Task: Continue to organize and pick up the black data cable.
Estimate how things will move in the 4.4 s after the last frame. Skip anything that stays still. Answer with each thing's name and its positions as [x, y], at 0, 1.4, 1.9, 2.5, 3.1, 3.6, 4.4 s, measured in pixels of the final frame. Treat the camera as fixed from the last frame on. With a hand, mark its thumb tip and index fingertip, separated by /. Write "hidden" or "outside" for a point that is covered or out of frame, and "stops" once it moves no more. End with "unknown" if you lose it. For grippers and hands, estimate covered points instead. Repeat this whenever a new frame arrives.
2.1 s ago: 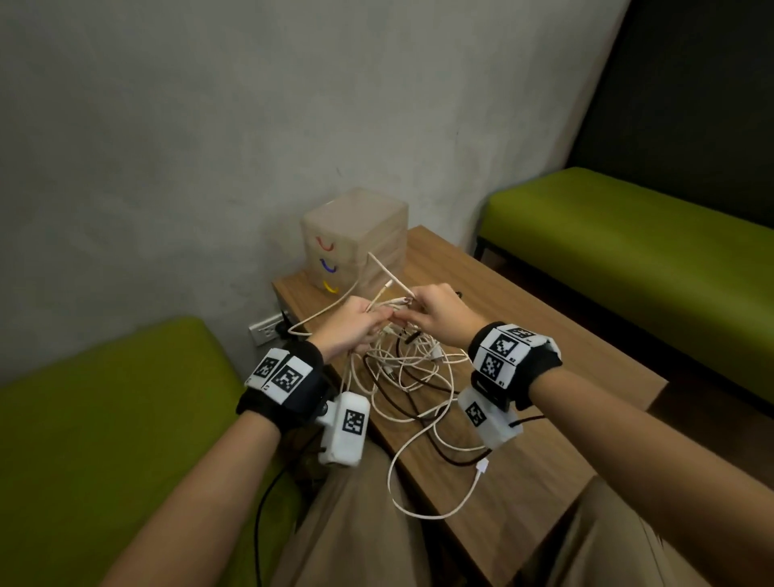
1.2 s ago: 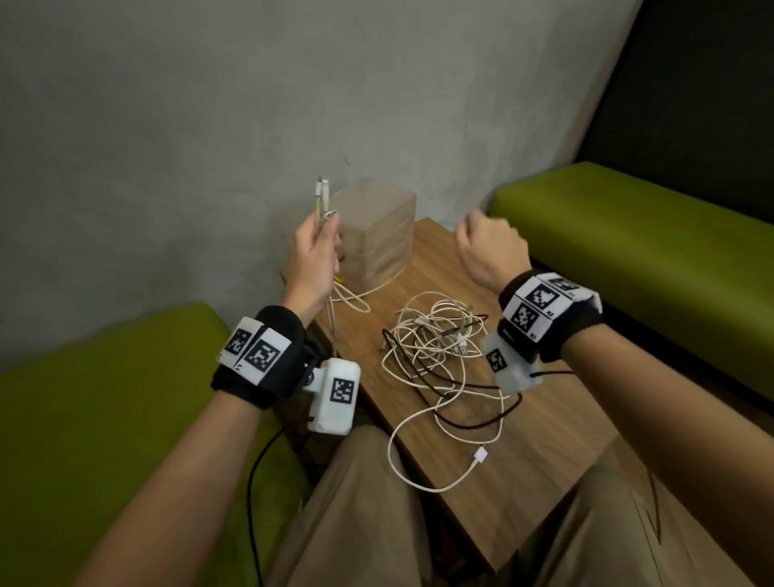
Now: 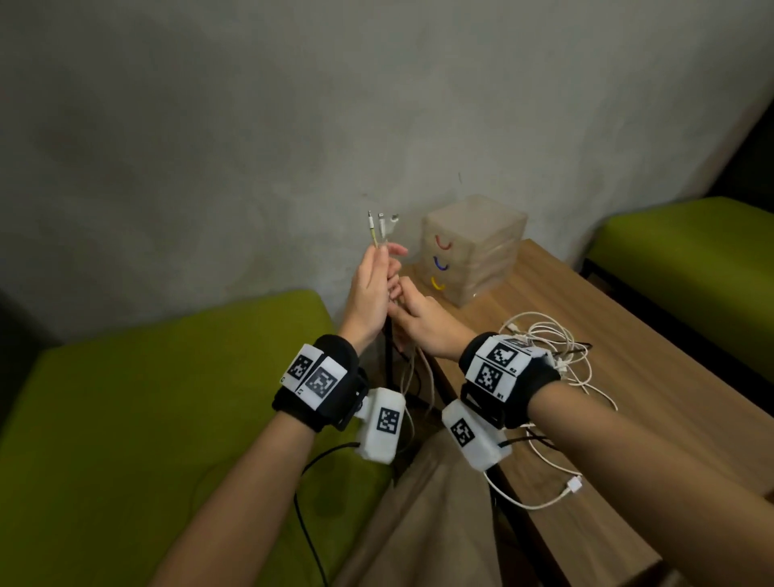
bundle of data cables: [387, 290] [513, 364] [525, 379] [496, 338] [472, 276] [507, 284] [418, 258]
white USB cable: [526, 503] [506, 456] [543, 400] [524, 371] [507, 325] [528, 314] [518, 223]
left hand: [381, 247]/[403, 256] [521, 358]/[531, 377] [523, 390]/[534, 376] [513, 336]/[513, 343] [479, 270]/[494, 296] [526, 288]/[517, 302] [430, 228]/[429, 235]
right hand: [384, 303]/[386, 293] [522, 470]/[526, 465] [524, 370]/[521, 359] [512, 338]/[499, 328] [489, 316]/[486, 311] [519, 309]/[508, 321] [560, 307]/[556, 329]

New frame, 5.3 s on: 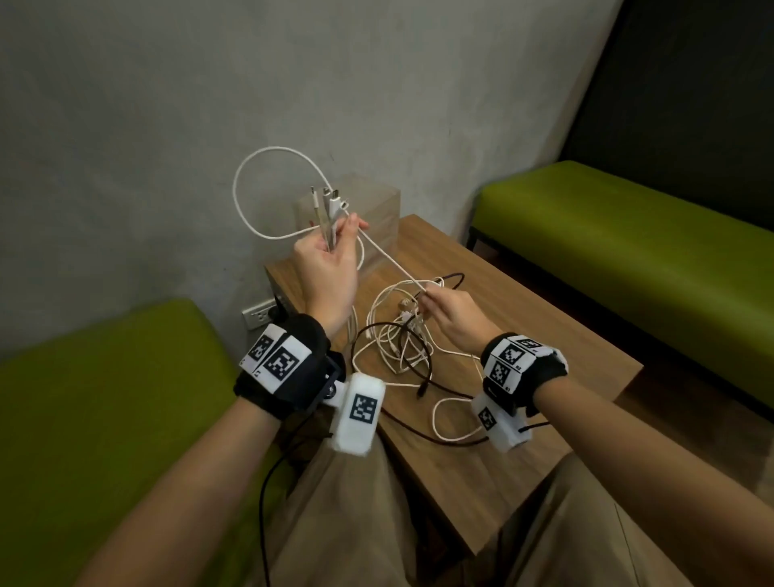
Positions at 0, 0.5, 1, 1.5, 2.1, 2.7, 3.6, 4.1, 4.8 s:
bundle of data cables: [331, 242] [389, 260] [374, 264] [317, 231] [407, 287] [313, 244] [242, 311] [231, 303] [297, 303]
white USB cable: [327, 200] [416, 248] [380, 238] [364, 229] [349, 246] [245, 201] [267, 272] hidden hidden
left hand: [350, 213]/[367, 221] [422, 249]/[416, 243] [398, 251]/[399, 262] [343, 202]/[348, 209] [430, 278]/[436, 289] [318, 205]/[339, 230] [238, 253]/[255, 295] [203, 246]/[230, 260] [300, 253]/[320, 261]
right hand: [424, 295]/[424, 310] [432, 258]/[428, 262] [429, 283]/[421, 294] [457, 308]/[453, 308] [427, 299]/[427, 299] [472, 339]/[475, 342] [294, 296]/[286, 302] [231, 315]/[236, 331] [292, 241]/[269, 233]

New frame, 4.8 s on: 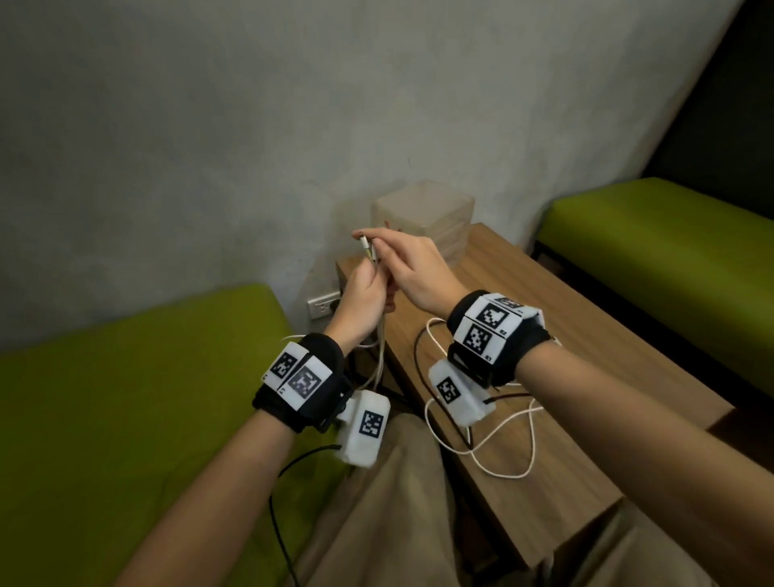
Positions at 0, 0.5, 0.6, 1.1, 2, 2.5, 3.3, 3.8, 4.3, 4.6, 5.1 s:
bundle of data cables: [377, 297] [428, 308] [429, 309] [415, 320] [431, 273] [394, 234] [400, 272] [407, 248] [436, 268] [376, 236] [434, 258]
black data cable: [423, 369] [423, 369] [423, 369] [461, 332] [486, 287] [479, 288] [459, 212] [466, 268] [445, 324] [399, 264] [380, 318]
left hand: [384, 250]/[401, 260] [433, 274]/[453, 290] [437, 279]/[453, 296] [427, 294]/[441, 313] [448, 251]/[464, 269] [398, 198]/[417, 211] [397, 231]/[416, 226] [414, 199]/[439, 204] [454, 227]/[468, 218] [365, 178]/[389, 176] [448, 218]/[473, 238]
right hand: [380, 239]/[360, 230] [471, 315]/[460, 312] [474, 360]/[468, 359] [459, 342]/[466, 346] [484, 287]/[475, 304] [501, 284]/[507, 304] [504, 256]/[501, 278] [467, 263]/[469, 291] [460, 246]/[454, 262] [491, 286]/[491, 308] [471, 303]/[477, 321]

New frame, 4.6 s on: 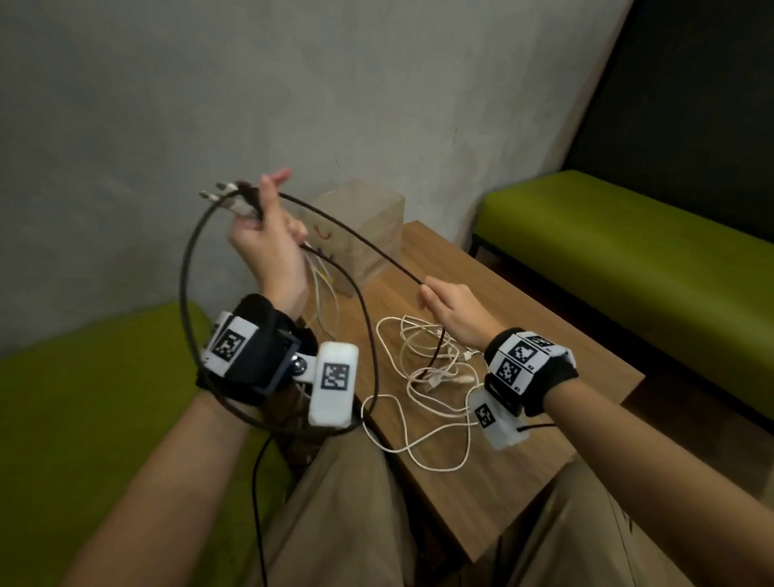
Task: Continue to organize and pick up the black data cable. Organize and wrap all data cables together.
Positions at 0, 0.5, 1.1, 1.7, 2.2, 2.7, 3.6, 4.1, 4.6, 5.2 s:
bundle of data cables: [290, 242] [356, 260] [265, 295] [263, 317] [122, 246] [243, 308] [359, 325] [375, 334] [385, 302] [294, 254]
black data cable: [302, 272] [287, 333] [143, 361] [254, 409] [136, 247] [246, 324] [362, 285] [380, 296] [351, 303] [313, 312]
white USB cable: hidden hidden hidden hidden [439, 342] [439, 342] [439, 342] [433, 384] [422, 390] [375, 289]
left hand: [271, 180]/[297, 177] [366, 218]/[394, 237] [274, 248]/[288, 271] [275, 260]/[281, 266] [57, 166]/[82, 170] [219, 240]/[239, 256] [366, 297]/[378, 311] [384, 310]/[396, 325] [407, 278]/[408, 307] [268, 209]/[290, 223]
right hand: [421, 284]/[422, 307] [403, 303]/[410, 321] [283, 256]/[255, 221] [254, 235]/[244, 241] [286, 330]/[259, 311] [238, 310]/[244, 325] [423, 340]/[421, 340] [433, 382]/[425, 375] [399, 297]/[397, 303] [434, 309]/[433, 323]

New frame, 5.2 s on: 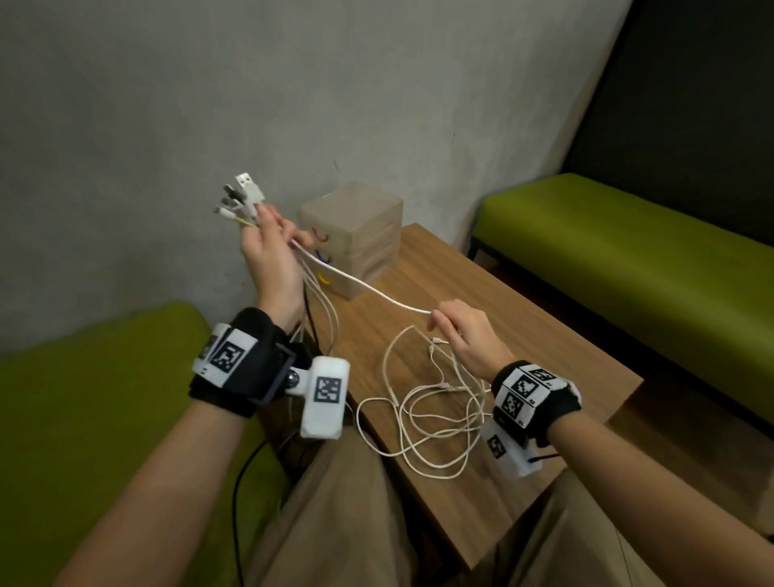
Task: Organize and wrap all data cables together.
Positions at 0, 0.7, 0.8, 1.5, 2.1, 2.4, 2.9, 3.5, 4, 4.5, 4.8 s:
bundle of data cables: [290, 254] [312, 259] [278, 247] [367, 282] [293, 246] [318, 260] [227, 291] [235, 321] [192, 299] [361, 319] [369, 323]
black data cable: [308, 312] [329, 326] [300, 308] [363, 349] [317, 319] [333, 339] [235, 365] [240, 365] [204, 359] hidden hidden
white USB cable: [369, 288] [373, 232] [349, 234] [400, 232] [332, 221] [353, 231] [226, 267] hidden hidden hidden hidden
off-white data cable: hidden hidden hidden hidden [407, 372] [407, 372] [407, 372] [407, 372] [407, 372] [407, 372] [423, 361]
left hand: [264, 209]/[286, 223] [297, 207]/[316, 227] [245, 190]/[266, 210] [385, 244]/[382, 277] [286, 192]/[307, 201] [321, 209]/[344, 232] [209, 221]/[239, 235] [208, 257]/[224, 265] [105, 214]/[130, 223] [367, 290]/[381, 310] [374, 303]/[391, 312]
right hand: [431, 310]/[430, 324] [425, 275]/[426, 300] [429, 296]/[437, 323] [385, 277]/[388, 287] [446, 340]/[444, 306] [398, 310]/[392, 262] [275, 307]/[271, 324] [221, 336]/[221, 306] [263, 415]/[265, 386] [417, 356]/[414, 357] [370, 385]/[390, 381]

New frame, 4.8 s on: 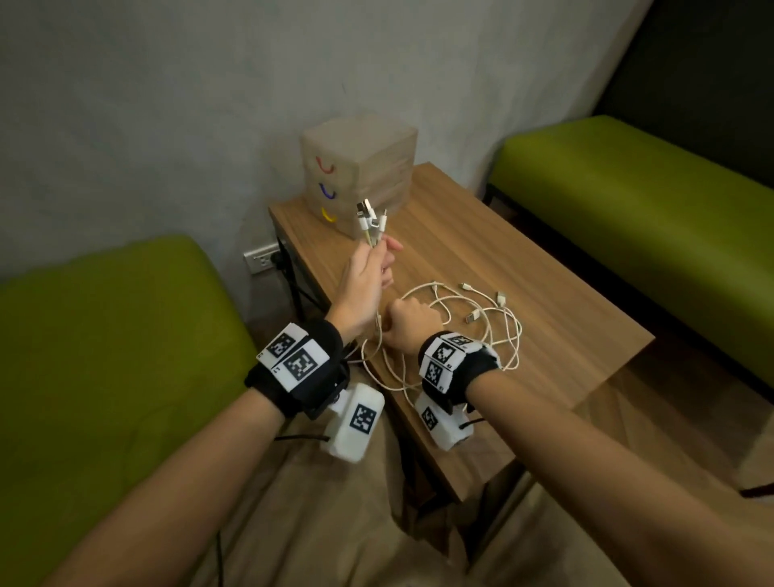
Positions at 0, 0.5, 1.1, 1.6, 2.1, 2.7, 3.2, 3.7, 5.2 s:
bundle of data cables: [373, 260] [371, 248] [325, 220] [388, 234] [247, 179] [170, 209] [147, 194] [187, 229] [261, 246]
off-white data cable: [429, 290] [386, 228] [365, 211] [385, 258] [288, 125] outside outside [51, 126] hidden
left hand: [379, 240]/[397, 250] [385, 227]/[405, 239] [315, 185]/[339, 200] [410, 203]/[407, 229] [216, 97]/[239, 135] [128, 128]/[170, 163] [95, 105]/[146, 142] [152, 131]/[188, 178] [259, 177]/[281, 193]
right hand: [372, 326]/[392, 324] [394, 237]/[399, 241] [398, 250]/[409, 247] [417, 218]/[417, 233] [404, 264]/[406, 279] [289, 254]/[280, 260] [175, 104]/[163, 107] [238, 249]/[242, 254] [245, 188]/[256, 130]

